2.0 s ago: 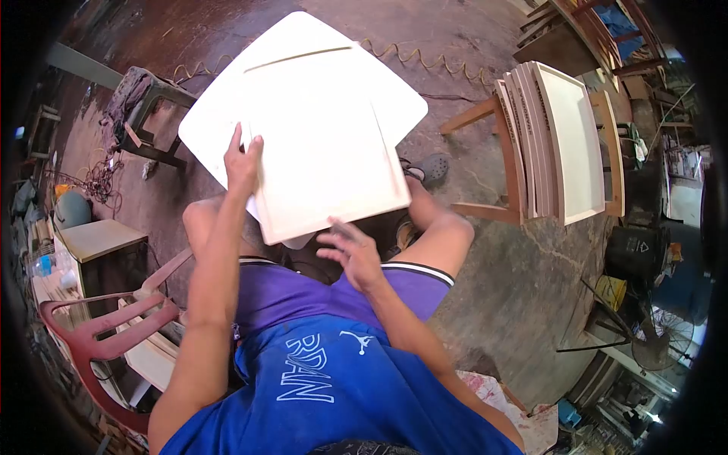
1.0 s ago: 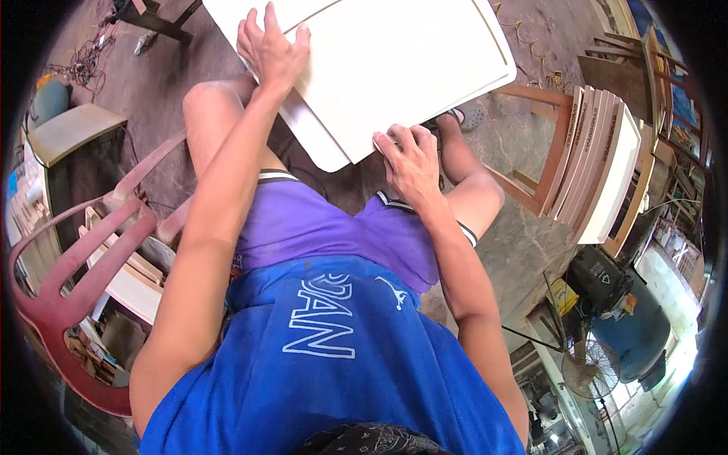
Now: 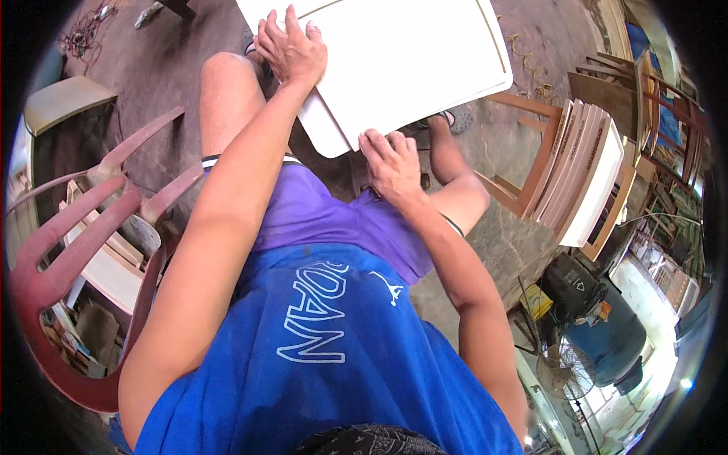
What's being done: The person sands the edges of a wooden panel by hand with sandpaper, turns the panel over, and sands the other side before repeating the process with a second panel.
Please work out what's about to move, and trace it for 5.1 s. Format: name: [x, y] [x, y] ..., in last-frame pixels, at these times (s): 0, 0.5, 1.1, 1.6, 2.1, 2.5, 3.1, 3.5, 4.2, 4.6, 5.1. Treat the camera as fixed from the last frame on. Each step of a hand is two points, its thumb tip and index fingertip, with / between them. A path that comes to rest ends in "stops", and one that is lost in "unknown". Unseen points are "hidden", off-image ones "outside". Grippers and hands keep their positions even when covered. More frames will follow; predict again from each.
folded sandpaper piece: hidden hidden hidden hidden [500, 78] [502, 81] [506, 79] [506, 78] [505, 81] [470, 97] [464, 99]
left hand: [313, 26]/[289, 6] [312, 27]/[290, 7] [310, 27]/[289, 7] [304, 26]/[289, 6] [301, 27]/[287, 7] stops
right hand: [375, 157]/[366, 137] [371, 159]/[363, 141] [406, 140]/[399, 122] [434, 125]/[429, 111] [491, 89]/[495, 74] [499, 87]/[498, 75] [502, 87]/[505, 73] [506, 84]/[506, 77] [503, 92]/[501, 80] [474, 107]/[471, 93] [469, 112]/[461, 95]

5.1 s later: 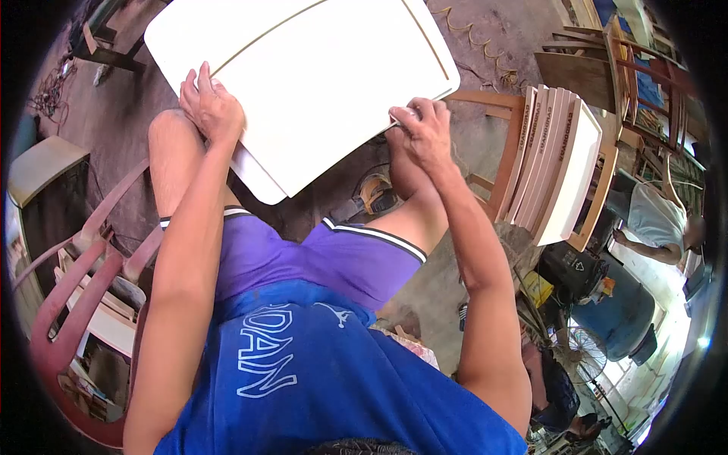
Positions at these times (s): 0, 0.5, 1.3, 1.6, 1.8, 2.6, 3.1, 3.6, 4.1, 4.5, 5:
folded sandpaper piece: [398, 117] [384, 122] [368, 132] [341, 151] [325, 162] [301, 182] [330, 160] [359, 139] [434, 90] [426, 98] [382, 126]
right hand: [406, 129]/[393, 114] [400, 134]/[381, 121] [379, 140]/[366, 134] [361, 155]/[346, 145] [338, 173]/[325, 162] [312, 189]/[305, 176] [334, 172]/[327, 160] [371, 149]/[359, 139] [442, 91]/[440, 82] [429, 102]/[427, 92] [395, 131]/[393, 113]

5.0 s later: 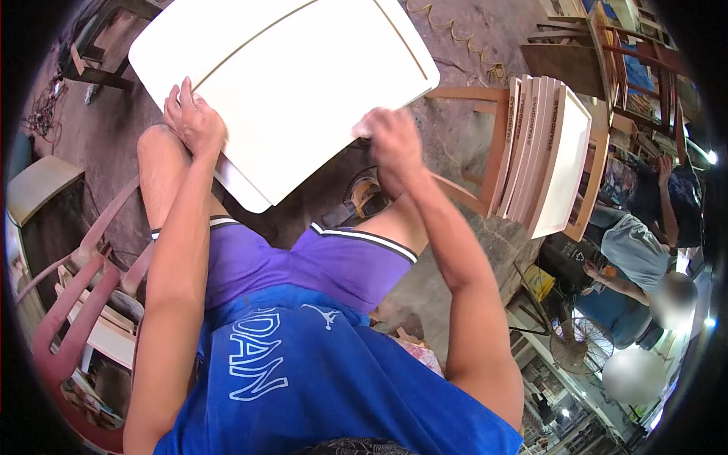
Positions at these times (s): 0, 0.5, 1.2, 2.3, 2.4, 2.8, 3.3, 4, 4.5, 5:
pale framed wooden panel: [311, 93] [307, 93] [309, 92] [307, 94] [307, 93] [306, 91] [307, 97] [328, 103] [332, 100] [309, 91]
folded sandpaper piece: [362, 129] [342, 157] [375, 121] [383, 114] [366, 123] [314, 167] [282, 208] [388, 169] [381, 174] [334, 177]
left hand: [197, 94]/[188, 76] [197, 96]/[186, 78] [197, 98]/[187, 78] [196, 100]/[186, 81] [197, 97]/[186, 79] [198, 97]/[188, 78] [203, 99]/[188, 80] [318, 178]/[321, 171] [319, 164]/[320, 151] [266, 58]/[248, 31]
right hand: [375, 132]/[372, 115] [356, 165]/[349, 146] [387, 130]/[381, 109] [392, 133]/[383, 110] [377, 137]/[374, 114] [336, 175]/[326, 153] [297, 217]/[285, 200] [387, 176]/[383, 165] [388, 173]/[375, 171] [343, 177]/[331, 176]

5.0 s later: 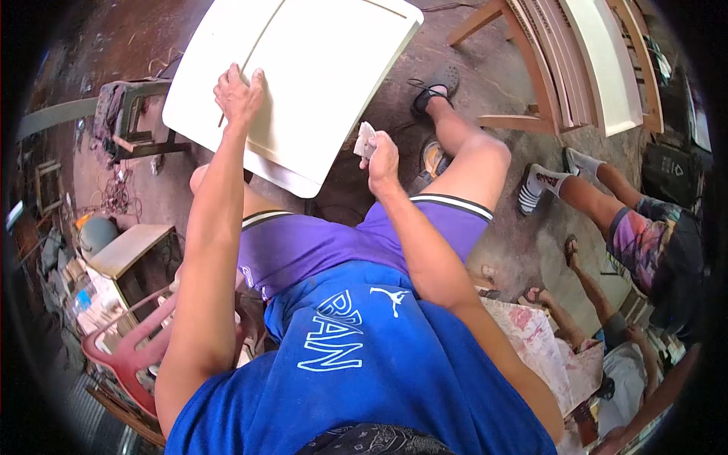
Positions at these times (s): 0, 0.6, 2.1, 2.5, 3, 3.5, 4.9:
pale framed wooden panel: [313, 80] [316, 85] [323, 66] [326, 66] [321, 68] [320, 70] hidden
folded sandpaper piece: [365, 140] [347, 151] hidden hidden [350, 153] hidden [342, 165]
left hand: [261, 73]/[236, 62] [318, 56]/[290, 38] [317, 59]/[297, 37] stops
right hand: [374, 136]/[363, 141] [349, 131]/[371, 130] [426, 21]/[416, 28] [409, 34]/[416, 49] [331, 149]/[358, 150] [399, 27]/[424, 43] [334, 161]/[345, 159]

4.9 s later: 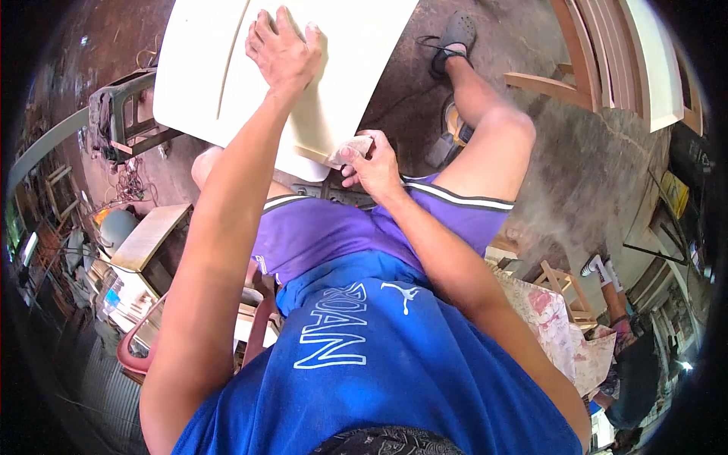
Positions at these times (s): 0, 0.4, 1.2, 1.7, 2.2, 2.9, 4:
pale framed wooden panel: hidden [314, 55] [315, 41] [317, 39] [321, 41] [315, 43] [317, 49]
folded sandpaper piece: [351, 149] [370, 145] [375, 64] outside outside [344, 133] [375, 136]
right hand: [342, 147]/[355, 140] [365, 158]/[372, 144] [329, 87]/[391, 64] outside outside [309, 166]/[358, 131] [375, 141]/[382, 138]

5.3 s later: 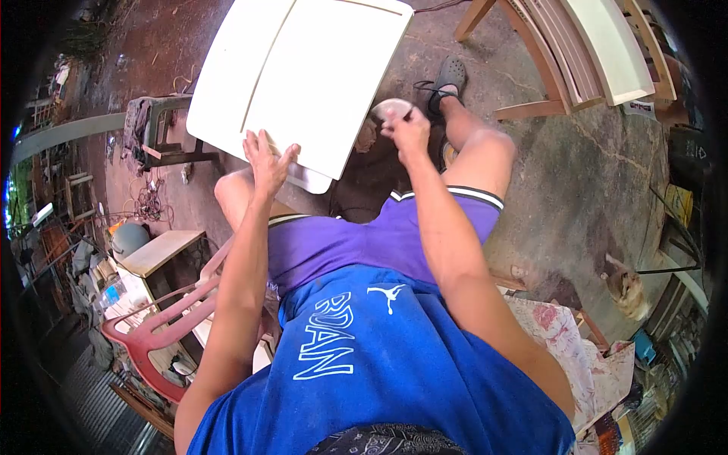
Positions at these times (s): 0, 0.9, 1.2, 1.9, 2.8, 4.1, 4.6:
folded sandpaper piece: [390, 110] [418, 104] [394, 150] [390, 137] [376, 161] [416, 37] [412, 54]
left hand: [296, 150]/[257, 133] [235, 120]/[225, 100] [241, 73]/[240, 59] [333, 79]/[310, 62] stops
right hand: [387, 110]/[389, 108] [421, 98]/[419, 94] [395, 146]/[392, 144] [387, 135]/[386, 131] [373, 164]/[376, 161] [377, 62]/[425, 42] [370, 71]/[420, 53]

